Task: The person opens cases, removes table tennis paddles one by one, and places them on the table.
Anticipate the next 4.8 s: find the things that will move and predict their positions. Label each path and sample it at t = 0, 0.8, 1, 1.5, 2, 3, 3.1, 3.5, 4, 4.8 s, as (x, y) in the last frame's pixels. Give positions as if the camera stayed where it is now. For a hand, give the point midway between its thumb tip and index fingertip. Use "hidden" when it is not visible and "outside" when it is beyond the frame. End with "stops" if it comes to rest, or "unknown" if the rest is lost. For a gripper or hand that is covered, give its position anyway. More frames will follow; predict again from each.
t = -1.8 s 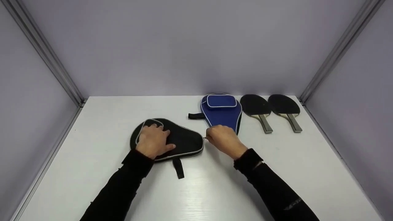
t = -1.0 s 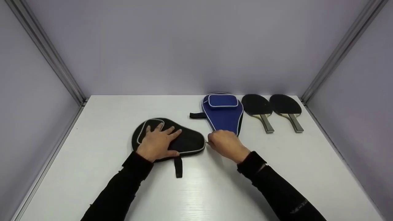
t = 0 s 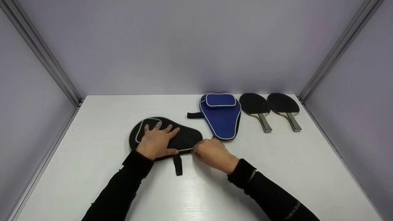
black paddle case with white piping: (166, 139) (172, 142) (176, 148) (183, 158) (181, 155) (181, 156) (181, 156) (180, 156) (180, 156) (176, 153)
left hand: (179, 139) (184, 147) (187, 155) (192, 168) (185, 163) (198, 179) (195, 180) (192, 181) (190, 178) (183, 174)
right hand: (197, 153) (201, 141) (202, 138) (199, 137) (202, 139) (207, 141) (208, 141) (210, 141) (209, 145) (207, 152)

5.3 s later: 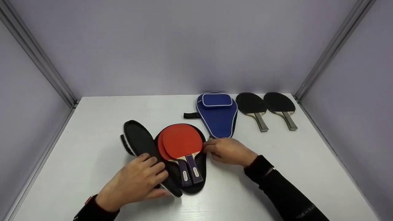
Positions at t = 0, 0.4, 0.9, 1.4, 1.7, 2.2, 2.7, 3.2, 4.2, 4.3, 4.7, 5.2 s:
black paddle case with white piping: (166, 158) (159, 165) stops
red table tennis paddle: (185, 147) (185, 147) (185, 147) (185, 147) (185, 147) (186, 147) (186, 146) (185, 144) (176, 130) (174, 129) (167, 119) (145, 106)
left hand: (166, 182) (157, 181) (158, 180) (178, 172) (188, 173) (198, 174) (194, 174) (188, 170) (170, 135) (168, 132) (157, 124) (137, 114)
right hand: (208, 152) (210, 152) (210, 152) (209, 152) (209, 155) (209, 159) (210, 158) (210, 158) (205, 169) stops

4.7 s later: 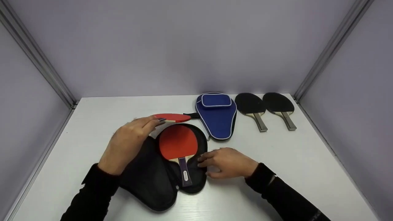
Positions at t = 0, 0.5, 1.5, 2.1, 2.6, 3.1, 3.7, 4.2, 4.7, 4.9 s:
red table tennis paddle: (166, 119) (145, 106) (104, 100) (95, 105) (95, 107) (93, 111) stops
left hand: (156, 124) (136, 115) (97, 107) (91, 114) (92, 121) (84, 129) (84, 123) (103, 113) (127, 116) (141, 123)

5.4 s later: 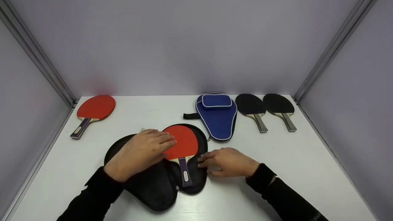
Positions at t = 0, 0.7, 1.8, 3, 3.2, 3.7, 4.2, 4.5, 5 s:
red table tennis paddle: (181, 150) (180, 150) (178, 145) (173, 121) (167, 114) (149, 104) (137, 105) (132, 107) (128, 108)
left hand: (171, 147) (186, 176) (187, 168) (160, 125) (155, 120) (139, 112) (130, 112) (124, 114) (122, 118)

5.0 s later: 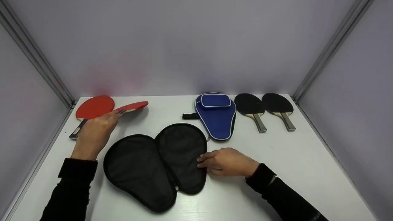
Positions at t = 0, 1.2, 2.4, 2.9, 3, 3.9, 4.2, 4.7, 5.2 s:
black paddle case with white piping: (158, 166) (158, 166) (158, 167) (159, 165) (160, 164) (169, 159) (172, 158) (177, 155) (179, 155)
left hand: (121, 118) (125, 132) (122, 134) (124, 122) (125, 120) (143, 122) (155, 130) (166, 133) (171, 132)

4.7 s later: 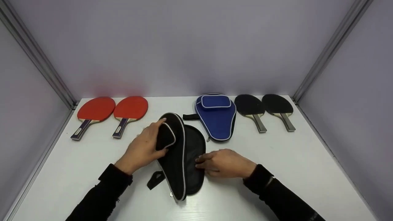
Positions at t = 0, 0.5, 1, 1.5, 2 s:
black paddle case with white piping: (177, 155) (179, 155) (172, 158) (170, 157) (170, 145)
left hand: (166, 133) (171, 133) (171, 137) (182, 175) (177, 169)
right hand: (202, 167) (204, 166) (211, 162) (212, 161) (213, 158)

